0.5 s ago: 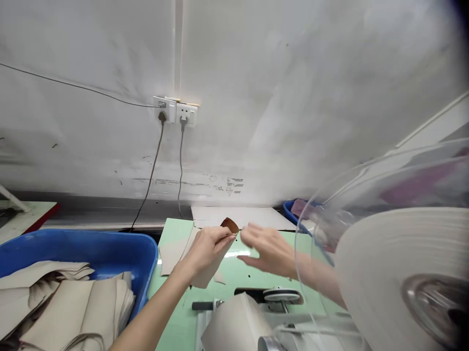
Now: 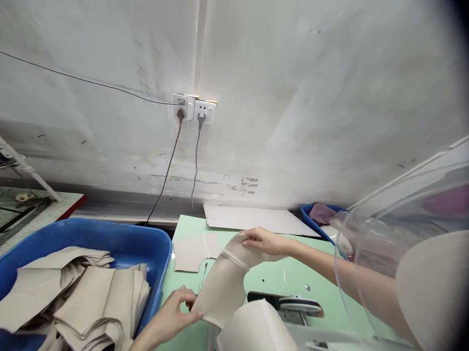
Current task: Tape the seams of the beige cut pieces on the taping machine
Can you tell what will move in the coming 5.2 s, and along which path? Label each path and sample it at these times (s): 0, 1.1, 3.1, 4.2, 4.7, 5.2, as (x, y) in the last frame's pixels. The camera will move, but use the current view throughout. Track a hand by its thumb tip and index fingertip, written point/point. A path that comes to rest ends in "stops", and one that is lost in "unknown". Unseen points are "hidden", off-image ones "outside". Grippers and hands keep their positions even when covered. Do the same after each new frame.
beige cut piece: (226, 277) (199, 254) hidden hidden hidden hidden
beige cut piece: (255, 329) hidden (221, 240) (197, 273) stops
beige cut piece: hidden hidden (96, 305) (81, 299) outside hidden
left hand: (203, 310)/(195, 314) (185, 239)/(182, 237) (186, 246)/(185, 239) (127, 273)/(137, 260) outside outside
right hand: (243, 242)/(244, 247) (250, 254)/(246, 251) unknown

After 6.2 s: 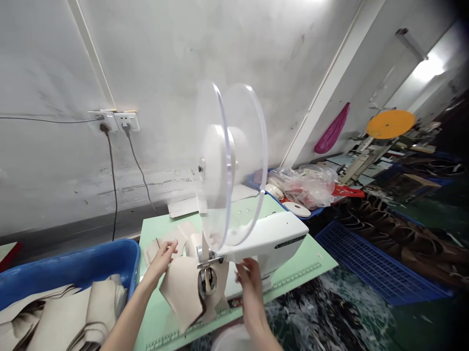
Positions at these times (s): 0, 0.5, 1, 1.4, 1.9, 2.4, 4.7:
beige cut piece: (182, 237) (193, 231) (178, 227) (178, 233) (175, 239) (171, 231) (166, 249)
beige cut piece: (70, 320) (70, 320) (70, 320) (70, 320) (70, 320) (70, 320) (198, 349)
left hand: (180, 241)/(182, 249) (187, 223)/(189, 229) (185, 206)/(176, 215) (188, 208)/(178, 218) (179, 251)/(176, 245) (145, 249)/(151, 247) (191, 328)/(184, 329)

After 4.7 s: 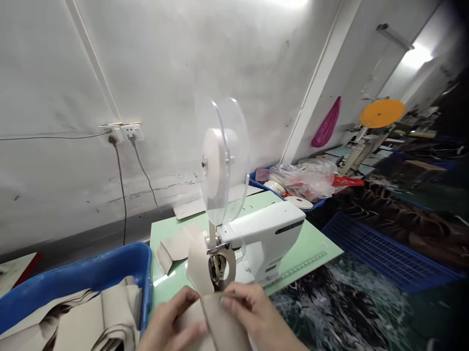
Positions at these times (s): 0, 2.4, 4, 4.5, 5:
beige cut piece: (199, 261) (189, 221) (178, 243) stops
beige cut piece: (214, 325) (198, 256) stops
beige cut piece: (84, 327) (84, 327) (84, 327) (78, 341) outside
left hand: (206, 305)/(200, 309) (198, 200)/(192, 207) (138, 262)/(139, 256) outside/(78, 341) unknown

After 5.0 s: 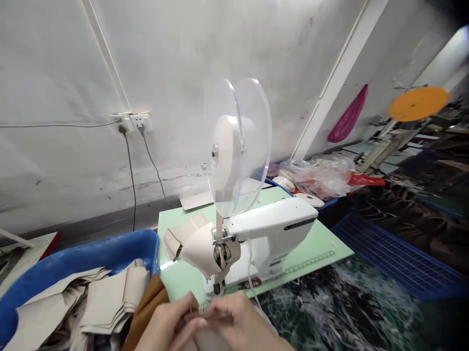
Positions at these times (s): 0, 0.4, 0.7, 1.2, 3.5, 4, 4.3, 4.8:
beige cut piece: (203, 250) (203, 250) (203, 250) (203, 250) (204, 213) (203, 209) (204, 208) (197, 212)
beige cut piece: (187, 333) (200, 310) (197, 298) (224, 309) (209, 250) stops
right hand: (199, 328)/(194, 323) (218, 277)/(212, 278) (224, 272)/(216, 269) (227, 304)/(214, 294) (266, 257)/(261, 251) unknown

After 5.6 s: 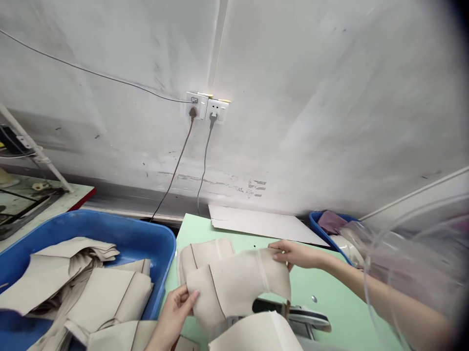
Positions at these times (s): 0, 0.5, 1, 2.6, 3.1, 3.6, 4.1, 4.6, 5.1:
beige cut piece: (236, 283) (206, 267) stops
left hand: (199, 290)/(204, 293) (149, 314)/(149, 298) (148, 331)/(148, 320) unknown
right hand: (270, 258)/(272, 262) (264, 244)/(255, 235) outside unknown

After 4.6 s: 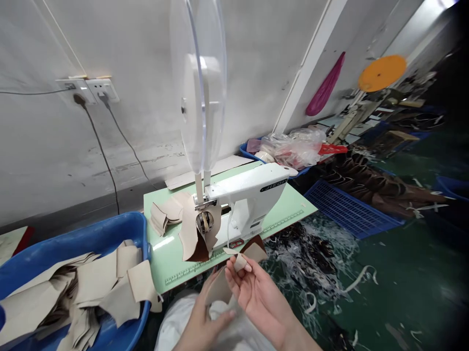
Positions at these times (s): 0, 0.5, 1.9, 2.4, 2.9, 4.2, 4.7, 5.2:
beige cut piece: (196, 229) (196, 229) (183, 201) (185, 186) (184, 182) (183, 201) (168, 207) (168, 207)
beige cut piece: (227, 283) (224, 288) (190, 211) stops
beige cut piece: (132, 292) (132, 292) (132, 292) (132, 292) (132, 292) (132, 292) (142, 300) (198, 274)
left hand: (229, 308)/(226, 278) (223, 293)/(210, 301) (187, 198)/(184, 200) (176, 176)/(177, 183) (179, 167)/(179, 175) (154, 210)/(160, 213) (131, 270)/(129, 270) (192, 263)/(192, 268)
right hand: (242, 252)/(244, 261) (233, 292)/(231, 266) (246, 208)/(247, 202) unknown

